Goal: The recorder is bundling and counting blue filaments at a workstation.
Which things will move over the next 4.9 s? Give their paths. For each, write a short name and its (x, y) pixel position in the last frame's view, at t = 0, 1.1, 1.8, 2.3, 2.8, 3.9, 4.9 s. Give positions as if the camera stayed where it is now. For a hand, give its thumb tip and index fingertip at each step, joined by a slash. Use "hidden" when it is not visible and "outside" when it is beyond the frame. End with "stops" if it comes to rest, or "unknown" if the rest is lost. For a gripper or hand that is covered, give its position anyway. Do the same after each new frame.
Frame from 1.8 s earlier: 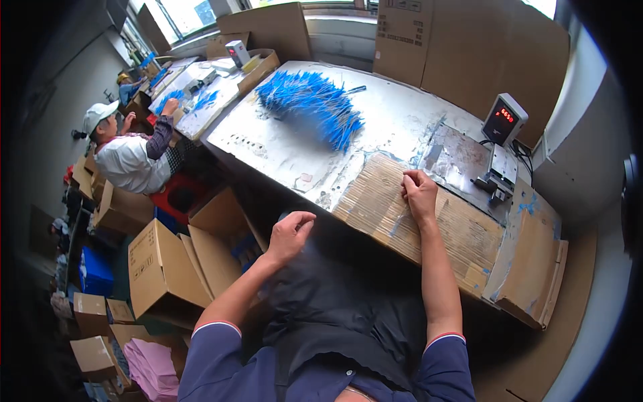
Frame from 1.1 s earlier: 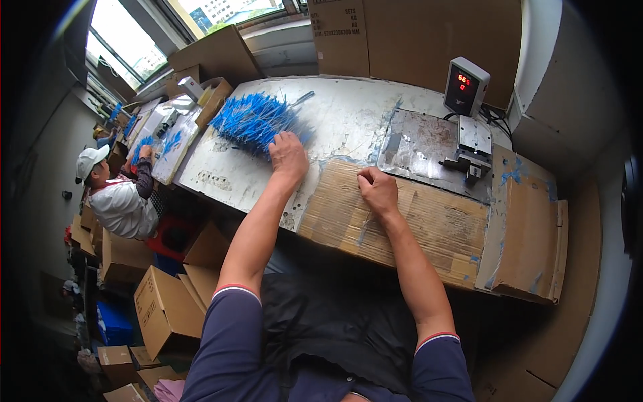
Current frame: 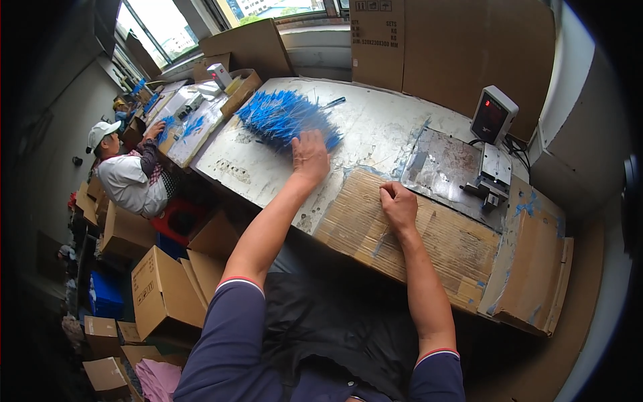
large bundle of blue filaments: hidden (322, 133) (319, 142) (320, 151) (321, 153) (330, 162) (322, 138)
left hand: (329, 155)/(317, 135) (339, 135)/(329, 125) (332, 157)/(326, 137) (323, 162)/(319, 146) (320, 158)/(320, 155) (333, 170)/(327, 165) (326, 150)/(324, 131)
right hand: (382, 189)/(382, 187) (396, 185)/(393, 185) (391, 186)/(389, 187) (384, 189)/(383, 187) (381, 189)/(381, 187) (385, 189)/(385, 186) (395, 189)/(393, 188)

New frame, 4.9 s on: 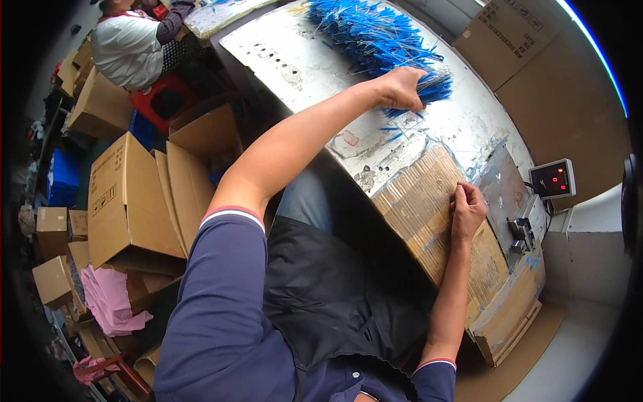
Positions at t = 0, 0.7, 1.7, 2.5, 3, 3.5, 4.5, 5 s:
large bundle of blue filaments: (422, 92) (439, 139) (429, 145) (458, 169) (457, 170) (460, 171) (458, 168) (455, 164)
small bunch of blue filaments: hidden hidden hidden (480, 190) (488, 186) (488, 186) (490, 205) (511, 215)
left hand: (423, 109)/(425, 86) (448, 162)/(448, 148) (442, 153)/(442, 148) (464, 190)/(465, 179) (463, 190)/(460, 183) (465, 190)/(465, 183) (466, 186)/(463, 181) (466, 179)/(463, 175)
right hand: (459, 186)/(457, 184) (458, 181)/(454, 182) (450, 156)/(453, 155) (471, 181)/(468, 176) (489, 185)/(484, 179) (478, 175)/(477, 178) (490, 187)/(487, 182) (514, 207)/(514, 201)

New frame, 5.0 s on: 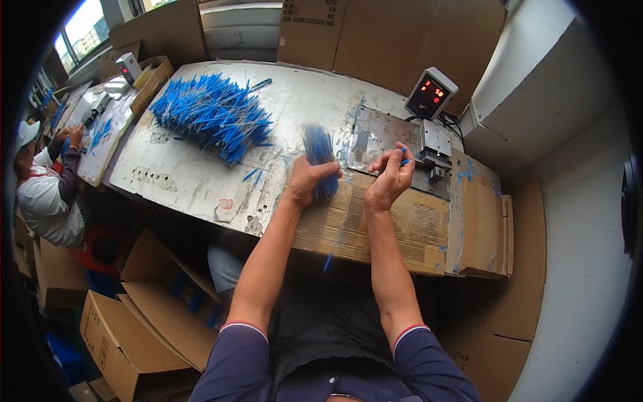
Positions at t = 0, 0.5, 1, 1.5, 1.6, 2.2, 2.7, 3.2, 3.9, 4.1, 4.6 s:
small bunch of blue filaments: (403, 158) (343, 225) (353, 226) (369, 159) (362, 153) (358, 149) (359, 151) (354, 150) (360, 160) (350, 163) (358, 161)
left hand: (338, 163)/(335, 162) (338, 160)/(336, 159) (338, 162)/(337, 159) (347, 172)/(344, 163) (349, 171)/(347, 161) (349, 172)/(348, 158) (348, 173)/(347, 158) (344, 176)/(344, 162) (334, 165)/(335, 156) stops
right hand: (399, 150)/(397, 145) (346, 229)/(341, 216) (344, 225)/(352, 222) (355, 160)/(352, 158) (348, 159)/(349, 158) (345, 157)/(345, 155) (347, 152)/(346, 150) (346, 150)/(350, 150) (347, 163)/(348, 162) (339, 170)/(341, 169) (346, 169)/(347, 167)

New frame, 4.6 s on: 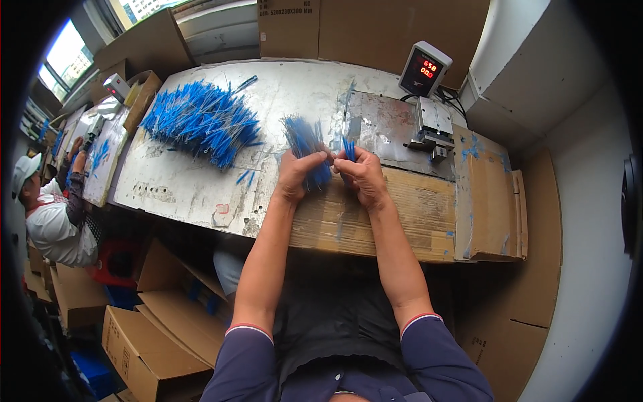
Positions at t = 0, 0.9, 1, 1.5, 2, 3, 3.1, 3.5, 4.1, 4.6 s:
small bunch of blue filaments: (350, 151) (396, 143) (391, 141) (355, 148) (352, 150) (394, 142) (398, 142) (357, 148) (357, 144) (357, 138)
left hand: (323, 156)/(325, 149) (331, 159)/(328, 155) (332, 159)/(329, 155) (336, 157)/(334, 150) (335, 158)/(334, 149) (334, 159)/(330, 155) (334, 158)/(331, 155) (337, 159)/(333, 152) (337, 162)/(336, 151) (335, 167)/(334, 157)
right hand: (338, 161)/(339, 159) (387, 140)/(382, 135) (376, 137)/(373, 135) (338, 146)/(339, 146) (336, 148)/(338, 149) (377, 133)/(377, 132) (383, 132)/(383, 131) (342, 143)/(340, 138) stops

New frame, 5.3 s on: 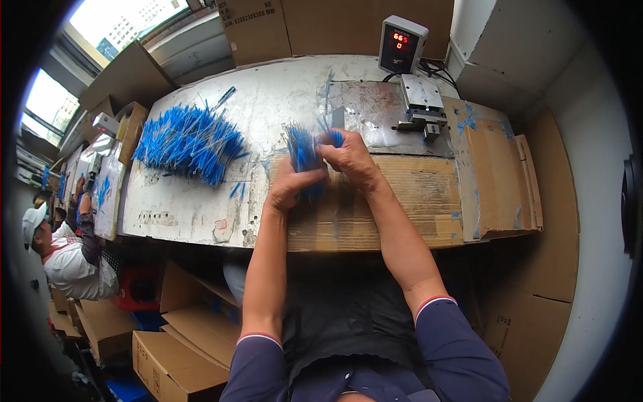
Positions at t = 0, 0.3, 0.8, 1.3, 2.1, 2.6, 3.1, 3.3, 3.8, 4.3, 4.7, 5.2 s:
large bundle of blue filaments: (304, 158) (302, 157) (306, 154) (307, 151) (279, 152) (285, 156) (286, 152) (291, 151) (281, 152) (304, 150) stops
small bunch of blue filaments: (333, 139) (341, 128) (361, 122) (378, 119) (402, 128) (326, 151) (341, 120) (350, 108) (388, 95) (369, 113) (365, 133) (342, 145)
left hand: (321, 172)/(323, 162) (323, 168)/(318, 154) (326, 169)/(323, 163) (329, 171)/(325, 161) (297, 155)/(295, 142) (297, 160)/(299, 147) (295, 157)/(298, 137) (304, 159)/(308, 139) (293, 152)/(294, 135) (327, 161)/(322, 156) (317, 153)/(314, 151) (319, 157)/(318, 148)
right hand: (317, 150)/(318, 150) (327, 132)/(326, 134) (348, 118)/(347, 118) (362, 111)/(366, 102) (385, 122)/(386, 117) (322, 139)/(315, 147) (324, 119)/(324, 120) (333, 103)/(332, 105) (374, 87)/(369, 88) (357, 108)/(352, 109) (353, 134)/(349, 128) (327, 144)/(326, 139)

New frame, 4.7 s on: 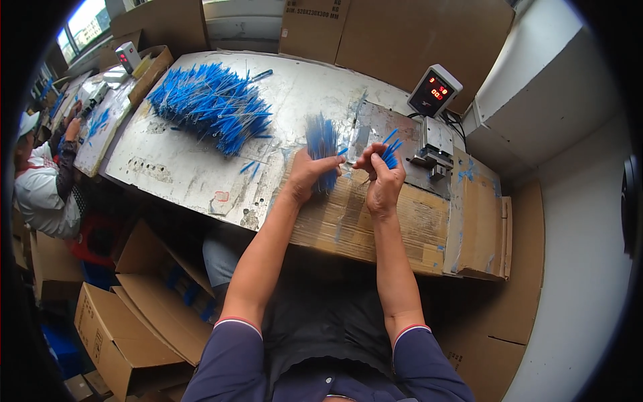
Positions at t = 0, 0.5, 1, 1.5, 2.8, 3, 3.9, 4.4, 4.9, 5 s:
large bundle of blue filaments: (323, 151) (326, 152) (331, 151) (328, 153) (333, 150) (333, 151) (332, 150) (325, 153) (304, 145) (315, 146)
small bunch of blue filaments: (389, 155) (365, 158) (362, 150) (390, 151) (370, 152) (373, 151) (385, 139) (375, 139) (418, 171) (403, 156)
left hand: (342, 159)/(338, 156) (342, 163)/(341, 155) (347, 166)/(344, 154) (347, 167)/(342, 161) (350, 174)/(349, 155) (349, 173)/(348, 158) (346, 172)/(346, 157) (337, 158)/(342, 149) (321, 143)/(321, 140) (329, 149)/(326, 142)
right hand: (378, 153)/(376, 146) (352, 153)/(351, 149) (345, 149)/(346, 147) (377, 143)/(375, 144) (356, 147)/(357, 151) (360, 145)/(360, 150) (369, 129)/(367, 133) (360, 136)/(354, 134) (402, 153)/(396, 148) (392, 148)/(386, 144)

